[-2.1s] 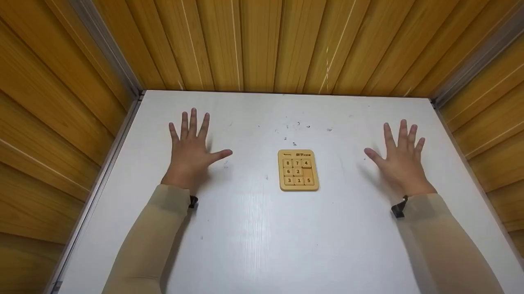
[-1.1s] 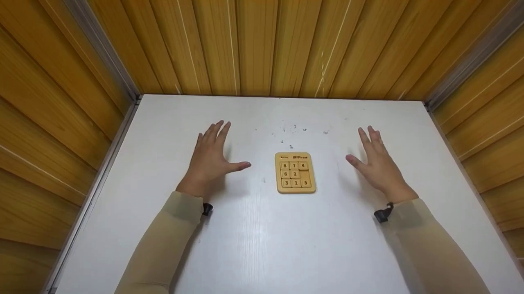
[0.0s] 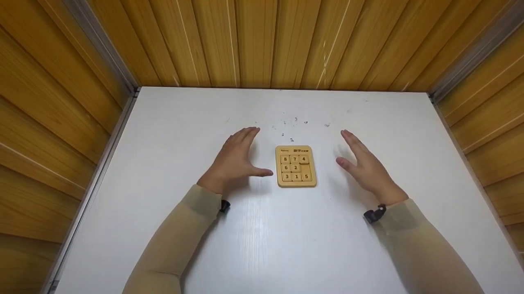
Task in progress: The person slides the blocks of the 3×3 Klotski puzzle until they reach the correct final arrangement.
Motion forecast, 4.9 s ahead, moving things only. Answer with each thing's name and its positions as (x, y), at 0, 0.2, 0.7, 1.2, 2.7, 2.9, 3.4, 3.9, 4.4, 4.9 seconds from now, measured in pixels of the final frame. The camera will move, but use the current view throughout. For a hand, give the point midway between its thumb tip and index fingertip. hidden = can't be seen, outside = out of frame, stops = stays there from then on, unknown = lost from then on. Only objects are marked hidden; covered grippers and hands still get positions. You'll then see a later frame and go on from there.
left hand: (270, 153) (273, 155) (280, 160) (285, 164) (288, 168) (288, 168) unknown
right hand: (342, 146) (340, 149) (333, 158) (327, 166) (316, 192) (315, 191) (315, 187) (315, 185) stops

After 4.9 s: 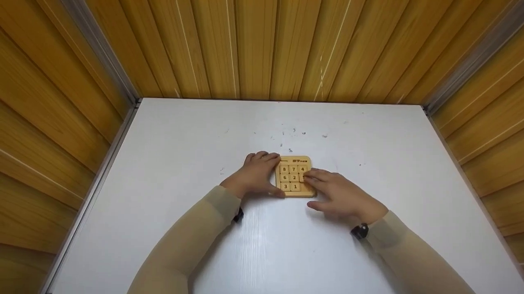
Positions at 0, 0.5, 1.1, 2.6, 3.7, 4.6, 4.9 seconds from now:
wooden number 1 tile: (295, 187) (296, 187) (298, 187) (305, 186) hidden hidden hidden

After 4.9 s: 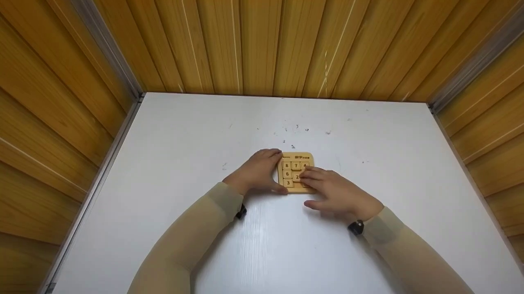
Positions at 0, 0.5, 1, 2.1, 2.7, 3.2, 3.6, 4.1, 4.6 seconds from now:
right hand: (307, 194) (308, 198) (309, 200) (318, 192) (317, 190) (316, 190) (314, 190) (311, 190) (308, 190)

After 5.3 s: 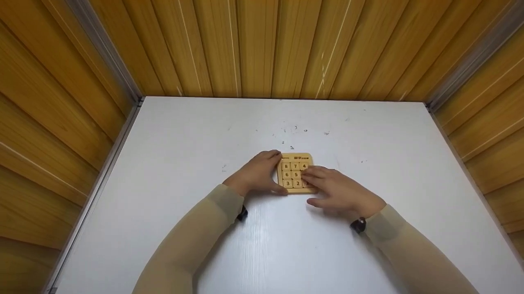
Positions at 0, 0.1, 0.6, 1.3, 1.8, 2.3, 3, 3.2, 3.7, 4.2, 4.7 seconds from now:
right hand: (309, 191) (311, 192) (317, 199) (316, 196) (315, 194) (314, 192) (315, 191) (315, 191) (310, 196) (308, 199) (312, 199)

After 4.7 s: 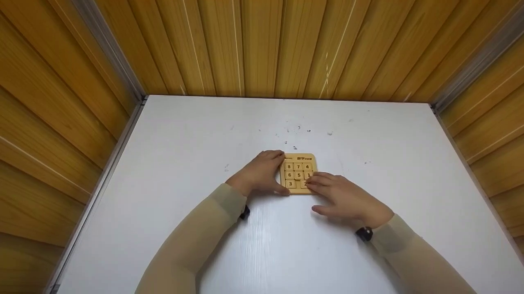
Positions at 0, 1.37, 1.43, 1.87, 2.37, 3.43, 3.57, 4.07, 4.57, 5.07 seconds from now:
right hand: (314, 199) (317, 198) (316, 198) (304, 201) (301, 201) unknown

